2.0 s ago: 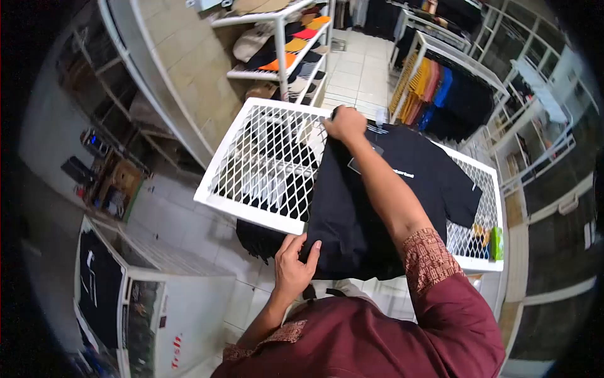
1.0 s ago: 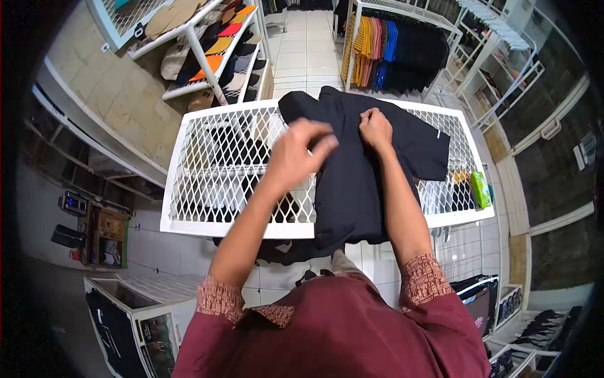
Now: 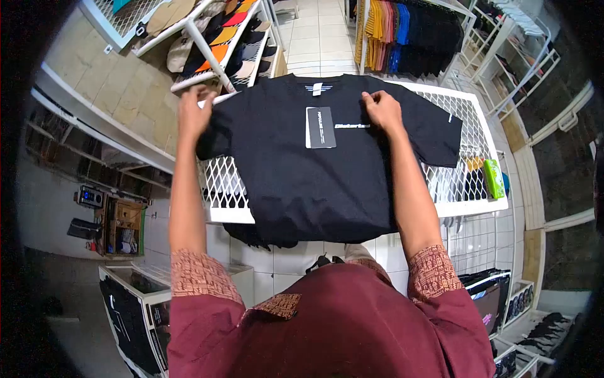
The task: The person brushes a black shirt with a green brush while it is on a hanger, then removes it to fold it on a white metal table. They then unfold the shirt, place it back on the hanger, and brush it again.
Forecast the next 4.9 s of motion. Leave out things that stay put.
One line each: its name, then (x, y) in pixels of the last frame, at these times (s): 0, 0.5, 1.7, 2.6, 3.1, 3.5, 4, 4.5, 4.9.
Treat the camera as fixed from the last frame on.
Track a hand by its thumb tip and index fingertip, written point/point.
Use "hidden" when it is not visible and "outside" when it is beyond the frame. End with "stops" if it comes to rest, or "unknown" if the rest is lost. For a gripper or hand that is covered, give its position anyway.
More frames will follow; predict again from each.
black T-shirt: (321, 159) (327, 157) (320, 166) (326, 167) (321, 159) (322, 148) (330, 158) (326, 146) (321, 145)
left hand: (213, 94)/(203, 86) (238, 242)/(242, 234) (236, 231)/(227, 226) (222, 188)/(229, 183) (223, 145)/(227, 140) (205, 67)/(208, 63) (248, 91)/(250, 95) (236, 177)/(222, 151) (188, 192)/(201, 184)
right hand: (363, 94)/(374, 98) (401, 222)/(407, 215) (387, 213)/(396, 206) (419, 161)/(427, 155) (425, 124)/(430, 112) (433, 43)/(433, 32) (394, 82)/(411, 75) (411, 160)/(428, 135) (457, 169)/(465, 145)

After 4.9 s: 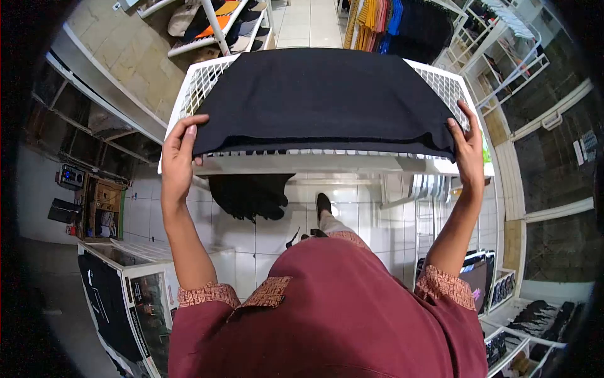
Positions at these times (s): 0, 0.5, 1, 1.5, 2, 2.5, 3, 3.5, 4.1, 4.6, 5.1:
black T-shirt: (323, 99) (324, 126) (333, 119) (333, 119) (333, 119) (333, 119) (333, 119) (333, 119) (320, 120) stops
white hanger with red logo: hidden hidden hidden (417, 186) (421, 183) (428, 190) (428, 216) (418, 216) (343, 202) (307, 204) (410, 219)
left hand: (193, 125)/(206, 118) (222, 179)/(232, 176) (331, 220)/(327, 213) (409, 183)/(405, 182) (408, 182)/(412, 185) (395, 193)/(383, 182) (414, 223)/(409, 220) (377, 218)/(368, 209) (260, 196)/(261, 175) (249, 185)/(257, 167) (238, 194)/(251, 173)
right hand: (450, 119)/(456, 103) (425, 177)/(442, 159) (420, 201)/(425, 190) (418, 199)/(419, 192) (419, 188)/(422, 181) (436, 208)/(435, 202) (448, 230)/(451, 220) (426, 223)/(433, 206) (360, 210)/(367, 199) (329, 215)/(331, 203) (382, 189)/(397, 178)

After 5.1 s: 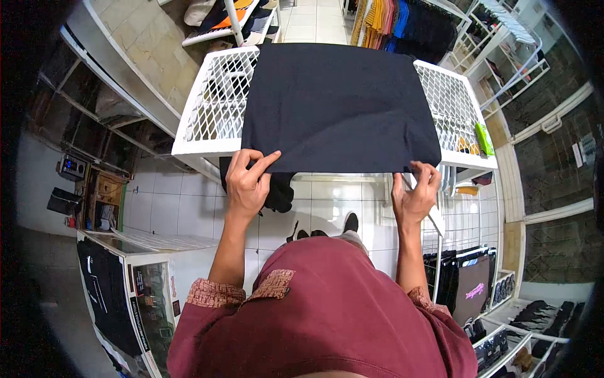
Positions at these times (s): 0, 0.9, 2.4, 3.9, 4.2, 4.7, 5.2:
black T-shirt: (340, 107) (338, 102) (336, 108) (335, 109) (332, 116) (327, 129) (325, 107)
white hanger with red logo: (425, 200) (394, 163) hidden hidden hidden hidden hidden
left hand: (260, 173)/(276, 151) (303, 130)/(297, 119) (312, 132)/(291, 109) (241, 122)/(235, 124) (225, 139)/(222, 144) (237, 163)/(231, 164) (310, 128)/(296, 113)
right hand: (398, 173)/(412, 161) (409, 153)/(411, 142) (361, 132)/(385, 113) (432, 134)/(434, 135) (440, 151)/(441, 154) (428, 165)/(431, 164) (374, 127)/(380, 118)

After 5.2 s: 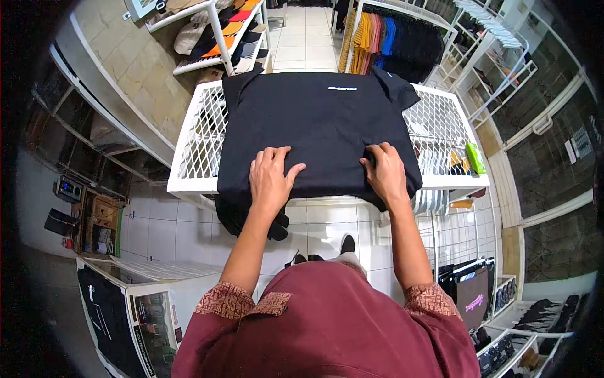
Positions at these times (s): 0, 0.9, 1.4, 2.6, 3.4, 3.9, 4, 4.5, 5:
black T-shirt: (316, 137) (316, 136) (315, 138) (307, 138) (296, 125) (294, 110) (293, 109) (248, 135) (239, 140)
white hanger with red logo: hidden hidden hidden (302, 74) (310, 66) (290, 26) (286, 19) (223, 35) (210, 49)
left hand: (302, 165)/(286, 150) (294, 173)/(267, 132) (222, 177)/(217, 178) (276, 155)/(267, 131) (277, 157)/(267, 132) (277, 45)/(265, 27) (278, 41)/(269, 26) (222, 52)/(206, 47) (210, 67)/(196, 63)
right hand: (364, 160)/(370, 150) (363, 166)/(374, 124) (413, 162)/(416, 162) (394, 149)/(397, 132) (315, 50)/(320, 52) outside outside (235, 54)/(241, 51) (215, 77)/(223, 69)

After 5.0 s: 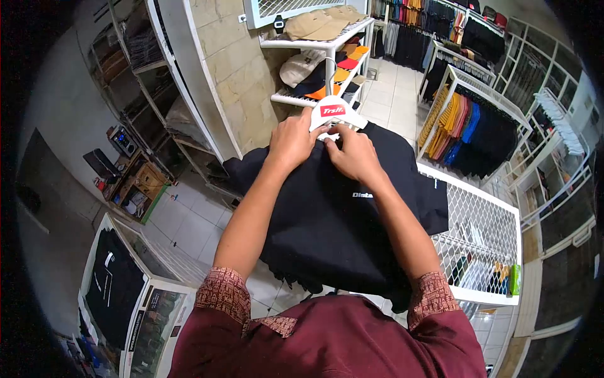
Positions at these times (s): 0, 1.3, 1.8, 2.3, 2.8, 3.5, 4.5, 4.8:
black T-shirt: (330, 213) (334, 221) (339, 225) (338, 225) (334, 225) (336, 226) (316, 249) (272, 296)
white hanger with red logo: (333, 111) (337, 124) (333, 136) (329, 126) (330, 127) (335, 139) (298, 145) (231, 195)
left hand: (326, 127)/(311, 114) (326, 131)/(318, 136) (339, 149)/(330, 147) (331, 143)/(325, 135) (326, 139)/(318, 127) (342, 149)/(325, 127) (305, 147)/(299, 134) (238, 196)/(237, 172)
right hand: (328, 141)/(336, 133) (349, 171)/(350, 171) (347, 184)/(351, 182) (345, 182)/(355, 160) (349, 174)/(356, 165) (348, 149)/(341, 156) (386, 177)/(380, 161) (354, 205)/(322, 196)

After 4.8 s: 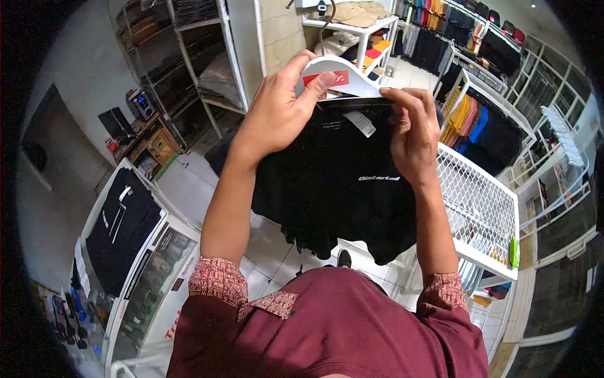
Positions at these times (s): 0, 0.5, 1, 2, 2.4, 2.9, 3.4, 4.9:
black T-shirt: (330, 180) (341, 229) (412, 316) (466, 287) (472, 283) (410, 318) (360, 363) (353, 334)
white hanger with red logo: (327, 77) (329, 110) (414, 256) (467, 262) (471, 255) (394, 287) (315, 359) (303, 339)
green brush: (514, 252) (514, 252) (514, 252) (514, 252) (513, 248) (440, 267) (378, 298) (386, 255)
left hand: (337, 75)/(326, 72) (342, 108)/(321, 104) (436, 254)/(398, 247) (473, 267)/(466, 258) (478, 259)/(469, 249) (407, 281)/(393, 286) (323, 352)/(316, 355) (316, 333)/(307, 336)
right hand: (399, 108)/(385, 91) (395, 152)/(373, 136) (423, 254)/(430, 249) (500, 255)/(502, 248) (507, 247)/(518, 239) (429, 270)/(454, 247) (372, 298)/(392, 276) (376, 262)/(389, 235)

